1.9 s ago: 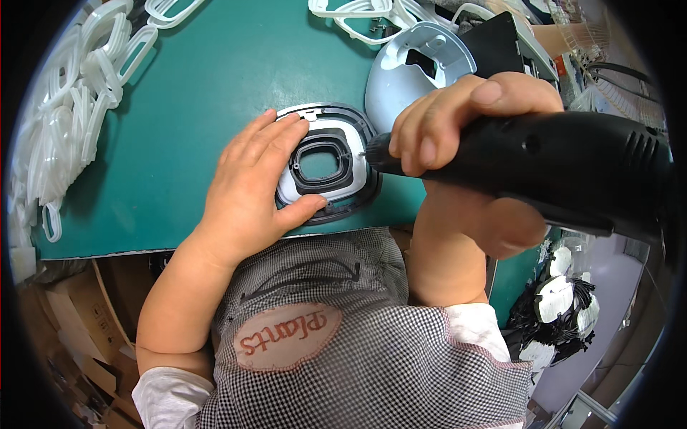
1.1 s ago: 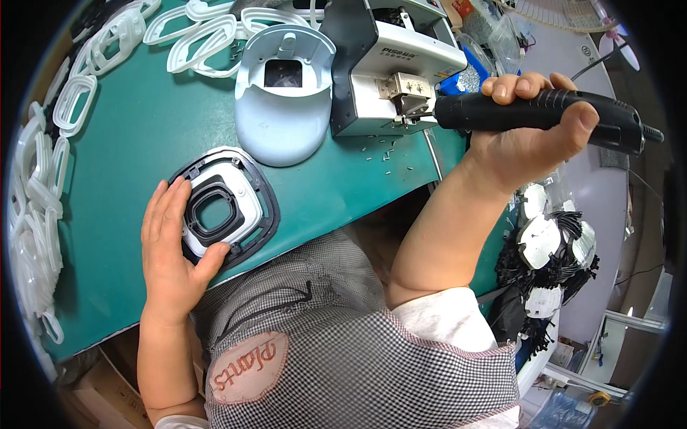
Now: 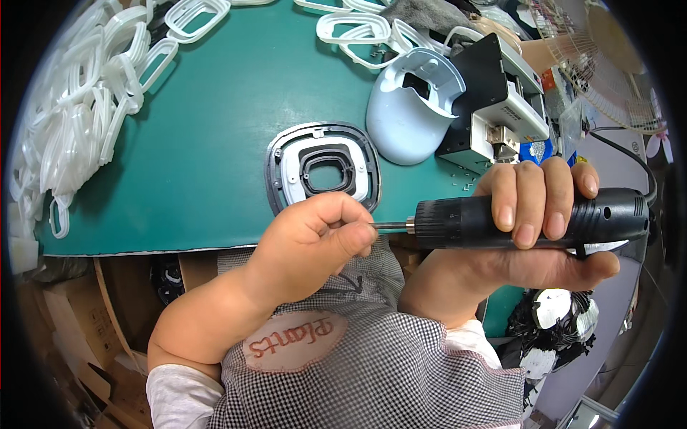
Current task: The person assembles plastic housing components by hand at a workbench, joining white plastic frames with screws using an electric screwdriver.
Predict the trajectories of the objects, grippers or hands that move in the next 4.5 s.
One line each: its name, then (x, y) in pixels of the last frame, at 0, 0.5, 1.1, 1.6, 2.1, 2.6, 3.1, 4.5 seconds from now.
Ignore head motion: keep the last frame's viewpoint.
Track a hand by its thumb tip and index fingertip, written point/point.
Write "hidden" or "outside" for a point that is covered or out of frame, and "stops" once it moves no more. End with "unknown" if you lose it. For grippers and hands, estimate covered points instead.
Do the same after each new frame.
black electric screwdriver: (528, 219) (483, 202) (371, 156) (365, 141) (389, 155) (519, 203) (481, 127) (480, 113)
black housing with white frame attached: (323, 175) (317, 177) (320, 177) (320, 176) (318, 175) (306, 177) (127, 317) hidden
left hand: (368, 231)/(370, 232) (292, 195)/(295, 148) (309, 199)/(295, 140) (307, 200)/(294, 141) (306, 200)/(293, 140) (321, 236)/(302, 193) (133, 326)/(102, 297) outside
right hand: (609, 281)/(592, 182) (582, 289)/(551, 138) (421, 269)/(339, 64) (391, 310)/(295, 95) (385, 235)/(352, 76) (599, 294)/(576, 138) (566, 166)/(495, 62) (473, 152)/(438, 92)

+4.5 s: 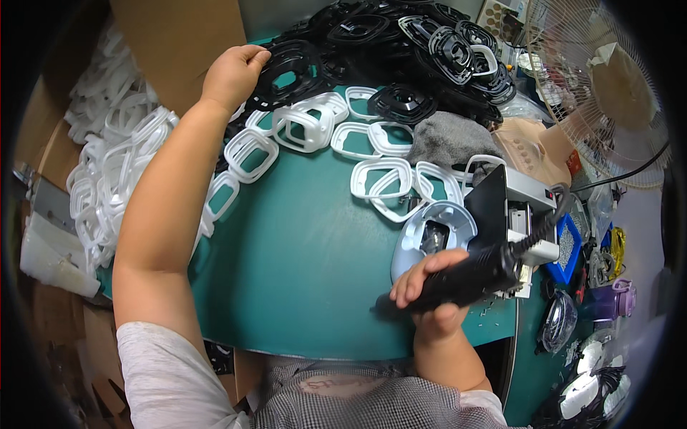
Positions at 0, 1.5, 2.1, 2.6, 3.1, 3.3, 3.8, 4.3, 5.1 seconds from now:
black electric screwdriver: (462, 281) (450, 269) (450, 271) (451, 269) (468, 276) (515, 307) (587, 313) (576, 298) (457, 324)
black plastic housing base: (286, 77) (331, 303) (331, 303) (331, 303) (338, 301) (337, 300) (359, 311) stops
white plastic frame: hidden (323, 191) (269, 255) (330, 297) (336, 297) (334, 297) (356, 308) stops
left hand: (268, 55)/(265, 56) (305, 212)/(311, 200) (231, 222)/(252, 216) (338, 264)/(340, 255) (335, 322)/(340, 276) (335, 324)/(335, 277) (353, 333)/(356, 287) (353, 334)/(354, 287) (355, 332)/(360, 287)
right hand: (443, 321)/(433, 261) (490, 279)/(445, 237) (504, 269)/(453, 232) (511, 262)/(459, 228) (531, 275)/(477, 233) (571, 339)/(546, 269) (615, 330)/(607, 278) (606, 313)/(586, 266) (461, 355)/(439, 260)

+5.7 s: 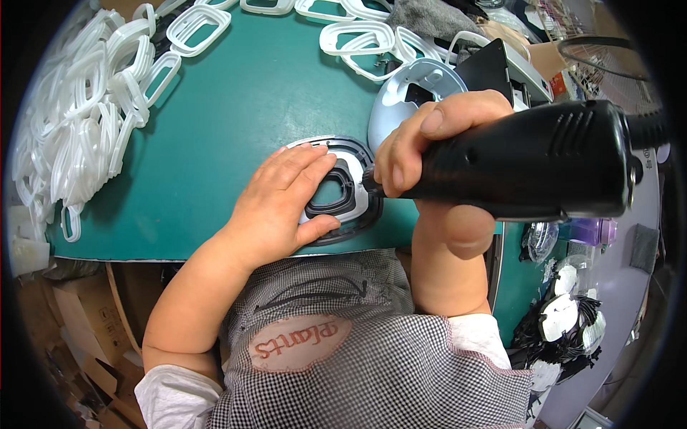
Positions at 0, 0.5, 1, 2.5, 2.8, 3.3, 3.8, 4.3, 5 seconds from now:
black electric screwdriver: (505, 163) (502, 153) (498, 153) (595, 200) (593, 193) (576, 227) (551, 237) (546, 231) (529, 265)
right hand: (457, 263)/(432, 102) (535, 238)/(454, 82) (500, 228)/(427, 94) (627, 209)/(607, 169) (621, 199)/(603, 164) (606, 258)/(591, 197) (581, 269)/(576, 215) (561, 240)/(558, 201) (589, 333)/(598, 242)

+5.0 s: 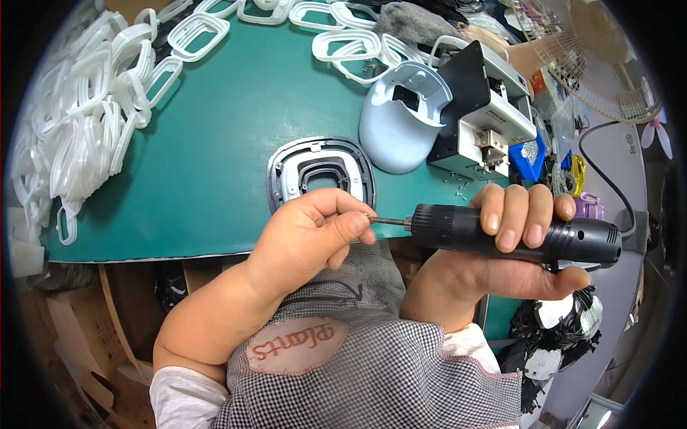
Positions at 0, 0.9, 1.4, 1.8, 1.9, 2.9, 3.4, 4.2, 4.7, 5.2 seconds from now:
black electric screwdriver: (515, 233) (476, 207) (444, 189) (384, 170) (370, 165) (507, 202) (475, 155) (463, 142) (464, 138) (451, 127)
black plastic housing base: (321, 182) (321, 182) (317, 186) (321, 186) (320, 185) (308, 190) (118, 318) hidden hidden hidden
white plastic frame: (321, 181) (321, 181) (318, 183) (321, 184) (320, 184) (307, 190) (118, 317) hidden hidden hidden
black plastic housing base: hidden hidden hidden hidden hidden hidden hidden outside outside (288, 171)
left hand: (366, 228)/(372, 215) (328, 230)/(332, 237) (291, 203)/(282, 152) (305, 211)/(293, 153) (306, 211)/(293, 154) (324, 238)/(303, 199) (135, 321)/(97, 301) outside outside (264, 161)/(267, 118)

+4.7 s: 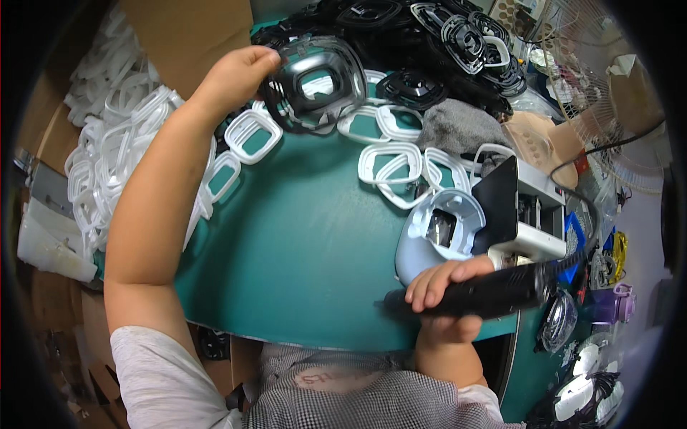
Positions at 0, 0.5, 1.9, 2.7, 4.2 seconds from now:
black electric screwdriver: (472, 295) (468, 275) (477, 272) (481, 287) (482, 289)
black plastic housing base: (316, 85) (328, 291) (344, 303) (344, 303) (350, 292)
white plastic frame: (390, 163) (390, 163) (319, 265) (344, 300) (348, 290)
left hand: (278, 60)/(280, 66) (311, 274)/(315, 238) (287, 213)/(295, 219) (378, 300)/(386, 271) (353, 312)/(339, 264)
right hand: (475, 329)/(460, 268) (514, 286)/(469, 240) (541, 268)/(498, 231) (541, 291)/(508, 256) (550, 298)/(512, 257)

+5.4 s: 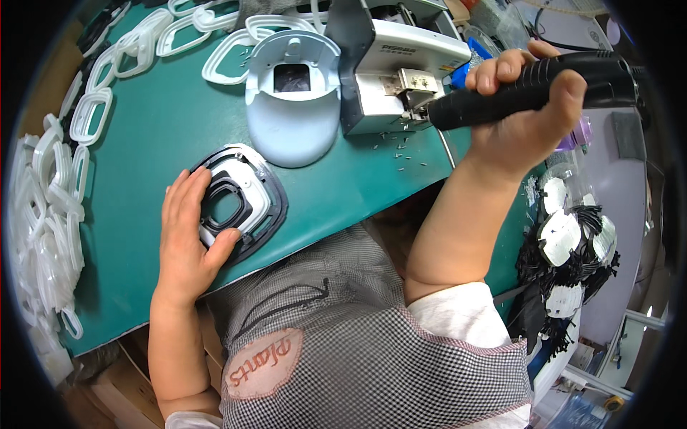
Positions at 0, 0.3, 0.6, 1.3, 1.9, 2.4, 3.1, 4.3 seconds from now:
black electric screwdriver: (528, 92) (411, 135) (277, 127) (232, 129) (212, 103) (303, 69) (258, 132) (513, 115)
white plastic frame: (225, 202) (236, 200) (236, 201) (239, 202) (237, 201) (234, 200) (228, 196) (228, 196)
left hand: (232, 231)/(205, 175) (239, 228)/(212, 172) (240, 229)/(211, 171) (244, 230)/(214, 172) (242, 229)/(212, 173) (240, 230)/(210, 172) (274, 232)/(255, 228) (231, 235)/(201, 195)
right hand: (588, 95)/(529, 42) (542, 220)/(404, 45) (394, 227)/(247, 44) (202, 176)/(212, 45) (200, 182)/(187, 80) (333, 32)/(286, 27) (270, 56)/(242, 91) (601, 127)/(536, 68)

